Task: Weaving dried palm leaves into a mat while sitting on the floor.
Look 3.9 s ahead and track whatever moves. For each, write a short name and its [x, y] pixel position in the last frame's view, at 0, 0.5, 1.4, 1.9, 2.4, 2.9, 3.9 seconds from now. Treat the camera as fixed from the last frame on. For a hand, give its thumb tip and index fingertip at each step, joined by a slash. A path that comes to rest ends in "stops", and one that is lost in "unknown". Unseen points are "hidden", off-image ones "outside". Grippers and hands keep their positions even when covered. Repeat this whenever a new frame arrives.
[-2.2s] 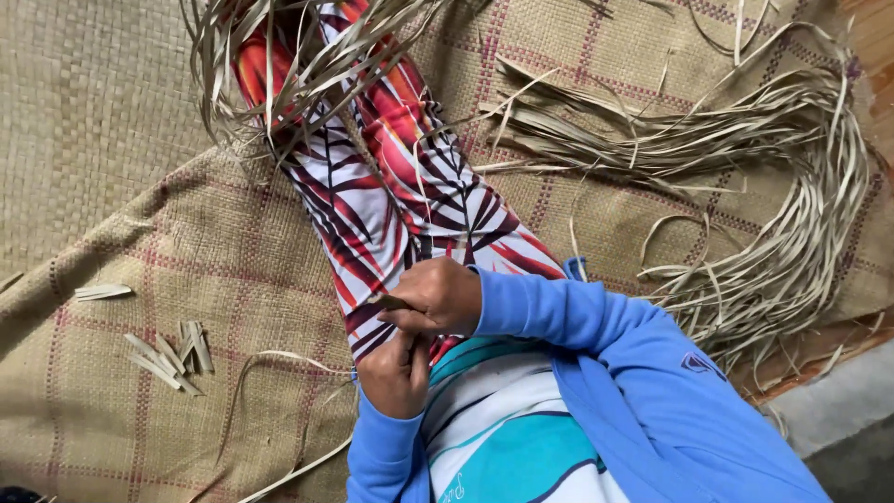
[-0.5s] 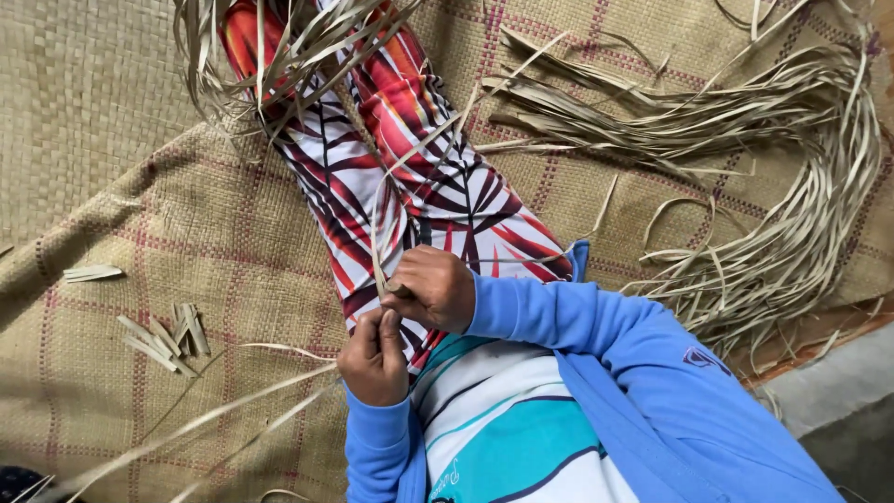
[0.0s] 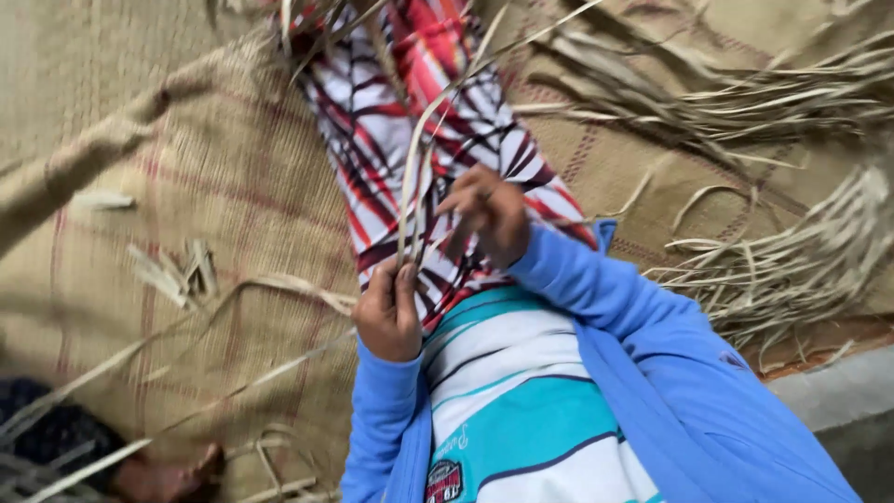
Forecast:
dried palm leaf strip: [411, 210] [402, 222] [462, 197] [424, 276] [395, 252] [394, 252] [472, 221]
flat bamboo scraper stick: [461, 231] [431, 260] [403, 272] [399, 235] [475, 98] [402, 208] [554, 66]
left hand: [408, 266]/[417, 269] [401, 261]/[407, 262] [420, 286]/[419, 302] [417, 293]/[419, 298] [277, 396]/[296, 392] [394, 264]/[380, 241] [414, 308]/[417, 316]
right hand: [472, 204]/[452, 202] [410, 238]/[431, 260] [397, 282]/[401, 265] [394, 247]/[411, 239] [466, 102]/[484, 115] [388, 217]/[412, 206] [534, 50]/[554, 67]

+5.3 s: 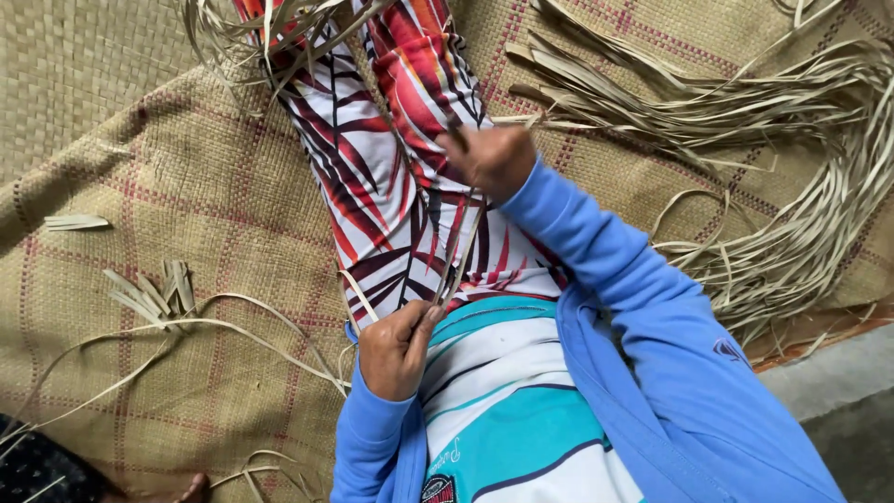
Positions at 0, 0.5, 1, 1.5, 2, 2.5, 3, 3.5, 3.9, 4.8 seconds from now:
dried palm leaf strip: [458, 251] [482, 230] [432, 242] [429, 219] [451, 249] [456, 277] [389, 241] [440, 226] [531, 198] [454, 200]
flat bamboo scraper stick: [458, 140] [570, 4] [550, 133] [426, 256] [454, 159] [546, 8] [493, 157] [423, 257] [848, 61] [571, 104]
left hand: [435, 311]/[439, 321] [426, 353]/[435, 362] [410, 322]/[417, 326] [434, 305]/[433, 304] [448, 309]/[447, 313] [425, 359]/[432, 360] [372, 315]/[385, 307] [425, 295]/[420, 305] [347, 292]/[339, 292] [358, 269]/[357, 271]
right hand: [441, 139]/[470, 155] outside [559, 92]/[540, 111] [416, 273]/[440, 278] [440, 159]/[462, 179] [537, 3]/[548, 19] [513, 179]/[489, 163] [441, 260]/[448, 276] [887, 41]/[800, 96] [577, 90]/[558, 127]

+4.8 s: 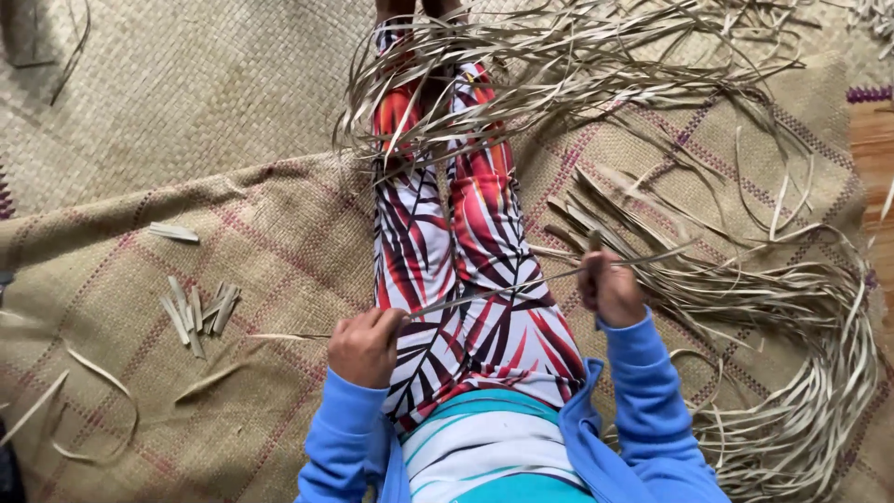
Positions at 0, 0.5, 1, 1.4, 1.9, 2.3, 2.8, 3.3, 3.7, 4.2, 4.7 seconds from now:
dried palm leaf strip: [496, 292] [529, 270] [490, 245] [465, 278] [458, 274] [480, 264] [505, 295] [485, 281] [543, 237] [567, 248] [563, 259]
flat bamboo scraper stick: [596, 251] [747, 222] [584, 249] [475, 267] [473, 262] [482, 271] [577, 286] hidden hidden hidden [628, 283]
left hand: [404, 319]/[403, 322] [354, 308]/[346, 307] [362, 300]/[359, 300] [439, 308]/[441, 306] [436, 304]/[442, 297] [445, 326]/[448, 317] [435, 326]/[442, 325] [433, 285]/[427, 286] [509, 270]/[510, 270] [536, 271]/[534, 273] [531, 276]/[525, 278]
right hand: [603, 243]/[584, 266] [758, 219]/[723, 240] [688, 220]/[672, 232] [483, 266]/[483, 297] [477, 268]/[476, 291] [470, 286]/[477, 292] [577, 247]/[571, 250] [569, 385]/[596, 362] [607, 285]/[611, 267] [575, 271]/[581, 260] [540, 273]/[541, 274]

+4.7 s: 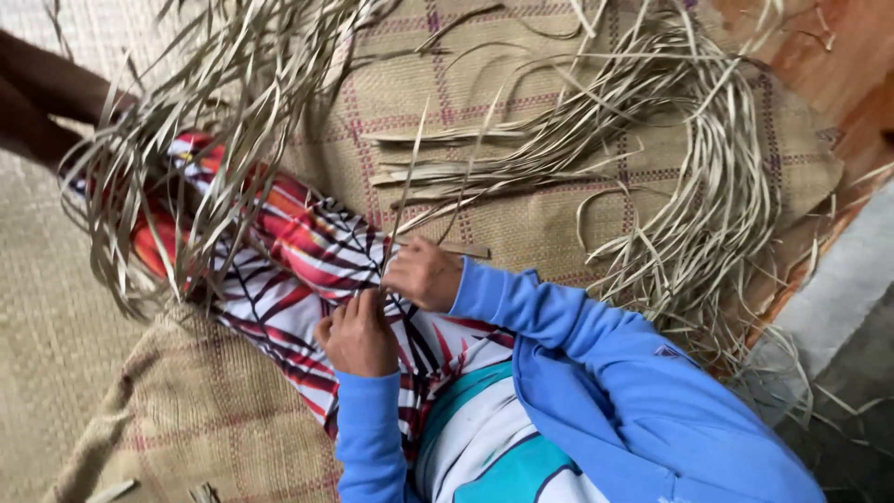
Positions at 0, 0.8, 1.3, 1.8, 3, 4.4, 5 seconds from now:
dried palm leaf strip: [391, 251] [389, 295] [396, 299] [397, 302] [407, 317] [353, 320] [367, 328]
left hand: [381, 293]/[378, 299] [384, 314]/[388, 320] [397, 322]/[395, 324] [394, 324]/[390, 320] [404, 337]/[397, 333] [367, 336]/[382, 330] [367, 339]/[360, 326]
right hand: [381, 289]/[388, 280] [396, 309]/[400, 306] [400, 311]/[403, 313] [406, 314]/[406, 311] [421, 310]/[427, 316] [345, 326]/[331, 318] [362, 322]/[366, 311]

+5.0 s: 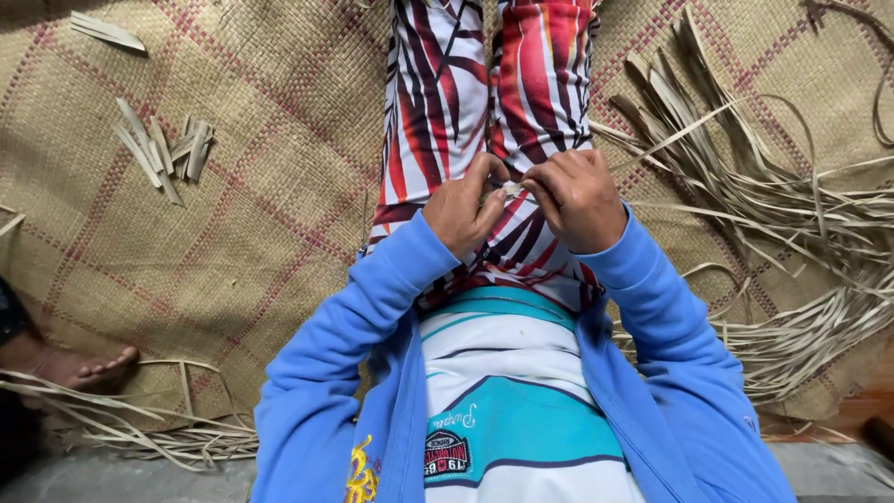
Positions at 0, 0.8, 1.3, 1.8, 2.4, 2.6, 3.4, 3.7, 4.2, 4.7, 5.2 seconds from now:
dried palm leaf strip: [511, 187] [523, 218] [525, 240] [502, 211] [509, 226] [506, 229] [515, 263] [514, 247] [524, 251] [519, 247] [517, 247]
left hand: [503, 195]/[505, 177] [520, 223]/[513, 221] [523, 244]/[513, 239] [491, 202]/[495, 207] [502, 227]/[501, 225] [499, 229]/[495, 233] [518, 274]/[518, 270] [514, 250]/[502, 250] [528, 260]/[515, 262] [516, 246]/[507, 245] [510, 245]/[498, 253]
right hand: [520, 180]/[527, 175] [520, 215]/[534, 230] [525, 234]/[524, 235] [508, 212]/[510, 197] [518, 226]/[522, 234] [516, 229]/[526, 232] [529, 264]/[530, 280] [516, 261]/[521, 250] [532, 255]/[528, 262] [539, 252]/[517, 239] [521, 252]/[524, 247]

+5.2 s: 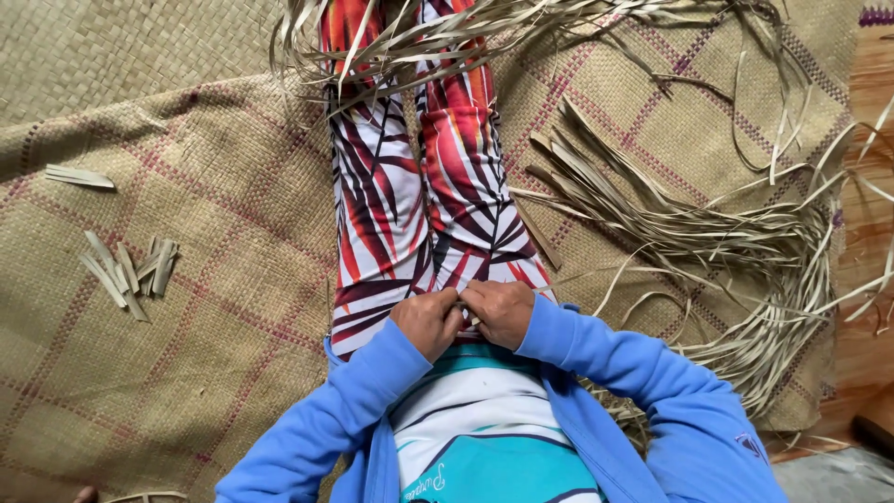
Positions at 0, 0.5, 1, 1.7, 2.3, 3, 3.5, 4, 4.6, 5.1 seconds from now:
dried palm leaf strip: [462, 306] [464, 302] [462, 294] [480, 317] [471, 280] [440, 246] [463, 266] [457, 278] [458, 284] [459, 288]
left hand: [455, 306]/[446, 315] [456, 304]/[449, 314] [461, 295]/[462, 306] [479, 319]/[461, 327] [469, 282]/[459, 291] [419, 266]/[430, 268] [451, 285]/[461, 292] [444, 285]/[453, 278] [446, 288]/[449, 295] [450, 294]/[448, 302]
right hand: [466, 310]/[468, 305] [468, 308]/[474, 308] [468, 298]/[467, 294] [480, 313]/[476, 323] [474, 278]/[481, 292] [566, 181]/[572, 167] [487, 260]/[485, 246] [465, 280]/[466, 279] [466, 282]/[466, 281] [464, 287]/[466, 284]

